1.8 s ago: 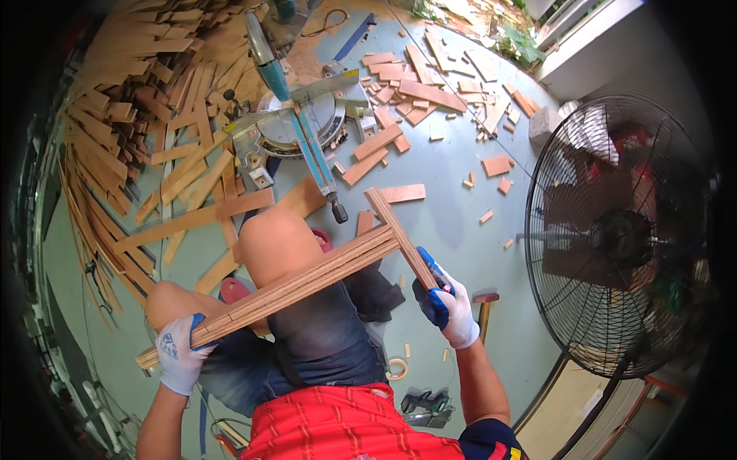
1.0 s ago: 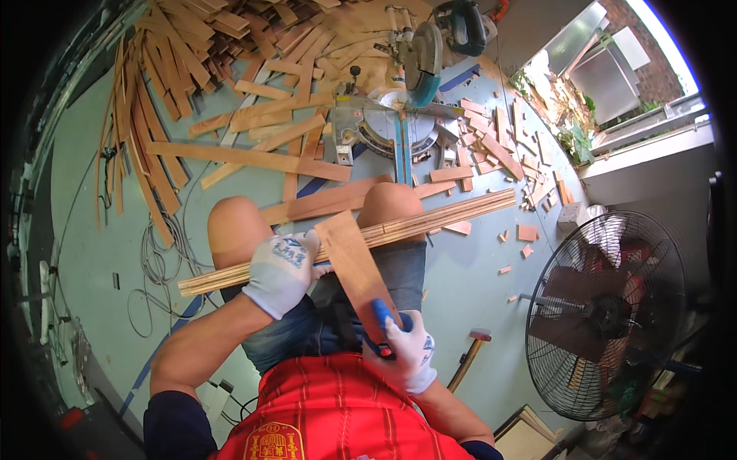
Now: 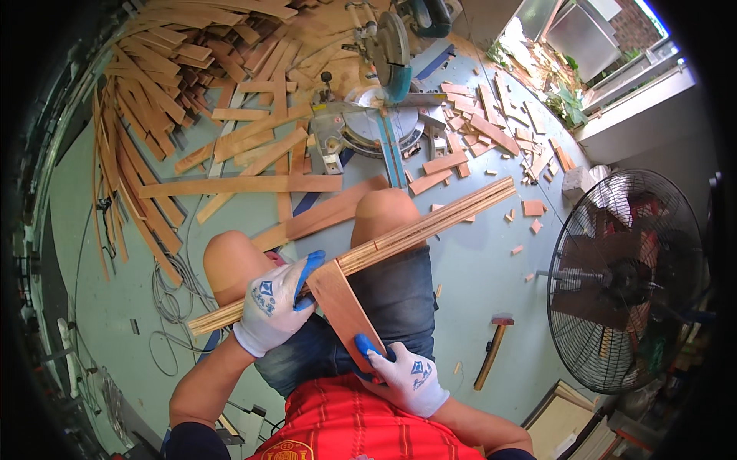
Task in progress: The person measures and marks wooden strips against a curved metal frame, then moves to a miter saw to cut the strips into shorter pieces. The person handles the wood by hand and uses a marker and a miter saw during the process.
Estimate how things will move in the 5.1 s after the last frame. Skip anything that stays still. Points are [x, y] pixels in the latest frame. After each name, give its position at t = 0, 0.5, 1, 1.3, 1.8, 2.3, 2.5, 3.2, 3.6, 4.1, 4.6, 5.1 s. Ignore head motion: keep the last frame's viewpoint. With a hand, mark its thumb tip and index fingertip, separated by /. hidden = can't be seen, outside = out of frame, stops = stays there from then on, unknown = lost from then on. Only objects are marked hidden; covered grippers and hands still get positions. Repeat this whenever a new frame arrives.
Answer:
long wooden strips: [355, 255] [351, 257] [355, 256] [354, 255] [353, 257] [354, 257] [353, 257] [354, 257] [352, 256] [359, 254] [368, 249] [371, 246]
long wooden strips: [358, 263] [355, 266] [357, 264] [357, 263] [356, 265] [356, 264] [356, 265] [356, 263] [355, 264] [362, 261] [371, 256] [374, 254]
short wooden block: [346, 313] [351, 317] [349, 315] [348, 314] [350, 314] [352, 314] [353, 314] [351, 314] [352, 314] [362, 295] [365, 289] [370, 290]
marker pen: [376, 376] [375, 379] [373, 379] [372, 379] [375, 379] [398, 366] [452, 320] [372, 293] [394, 340] hidden hidden hidden
left hand: [312, 295]/[316, 258] [328, 297]/[319, 263] [331, 292]/[318, 263] [329, 289]/[318, 261] [332, 289]/[321, 261] [331, 289]/[322, 261] [335, 291]/[323, 264] [328, 290]/[322, 261] [329, 289]/[321, 262] [323, 286]/[317, 264] [321, 282]/[317, 258] [353, 268]/[348, 247]
right hand: [363, 381]/[358, 342] [368, 382]/[367, 350] [367, 382]/[360, 346] [366, 383]/[358, 344] [370, 382]/[361, 343] [390, 365]/[397, 322] [458, 311]/[434, 290] [362, 309]/[367, 288] [378, 341]/[390, 309] [367, 343]/[388, 279] [372, 334]/[394, 275] [372, 340]/[396, 278]

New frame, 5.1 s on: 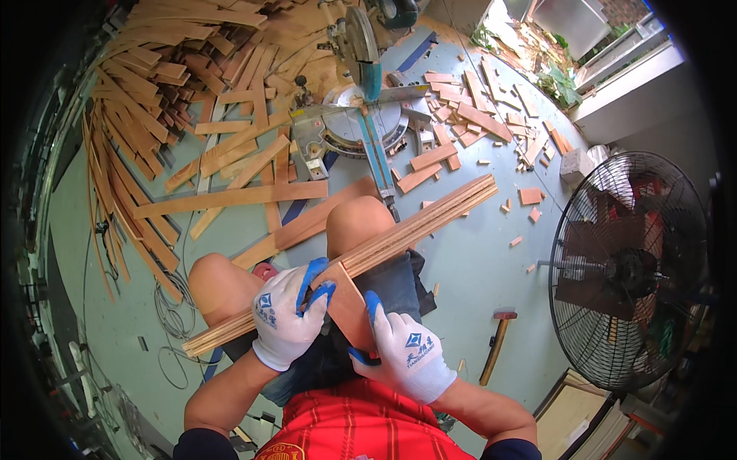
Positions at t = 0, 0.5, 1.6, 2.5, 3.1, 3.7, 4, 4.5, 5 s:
long wooden strips: [344, 262] [344, 262] [343, 264] [341, 264] [341, 264] [331, 264] [319, 256] [324, 271] [318, 283]
long wooden strips: [348, 270] [347, 270] [347, 272] [343, 272] [344, 272] [330, 273] [320, 270] [321, 289] [328, 350]
short wooden block: [348, 307] [347, 308] [346, 310] [359, 319] [359, 318] [378, 300] [475, 282] [489, 276] [483, 252]
marker pen: hidden hidden hidden [396, 289] [408, 325] [412, 320] [491, 309] [505, 308] [512, 283]
left hand: [327, 286]/[320, 266] [329, 287]/[323, 265] [325, 289]/[319, 267] [330, 288]/[322, 267] [328, 288]/[322, 265] [328, 286]/[319, 263] [323, 278]/[316, 245] [314, 308]/[304, 259] [320, 369]/[319, 335]
right hand: [357, 354]/[375, 292] [355, 353]/[374, 293] [352, 358]/[373, 293] [375, 293]/[378, 271] [380, 339]/[387, 301] [383, 343]/[403, 306] [454, 319]/[485, 292] [469, 315]/[500, 285] [484, 295]/[498, 260]

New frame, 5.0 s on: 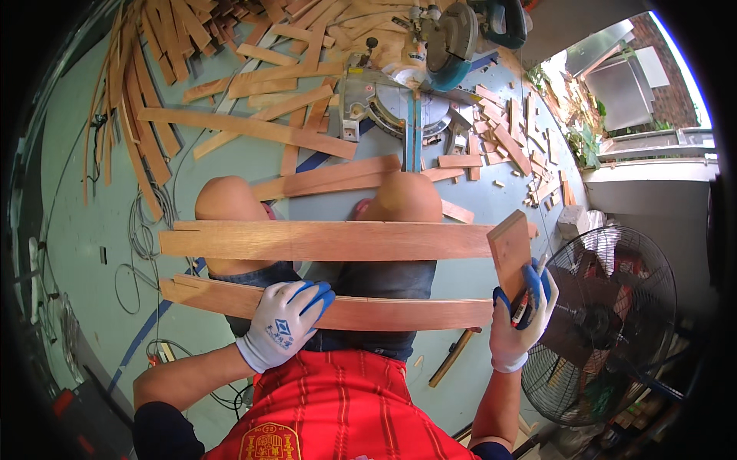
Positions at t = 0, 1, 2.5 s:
short wooden block: [512, 260] [505, 249] [365, 231]
marker pen: [529, 293] [527, 281] [402, 211]
left hand: [316, 329]/[330, 294] [290, 278]/[282, 241] [321, 259]/[322, 210]
right hand: [499, 297]/[527, 270] [499, 290]/[521, 255] [406, 254]/[400, 220]

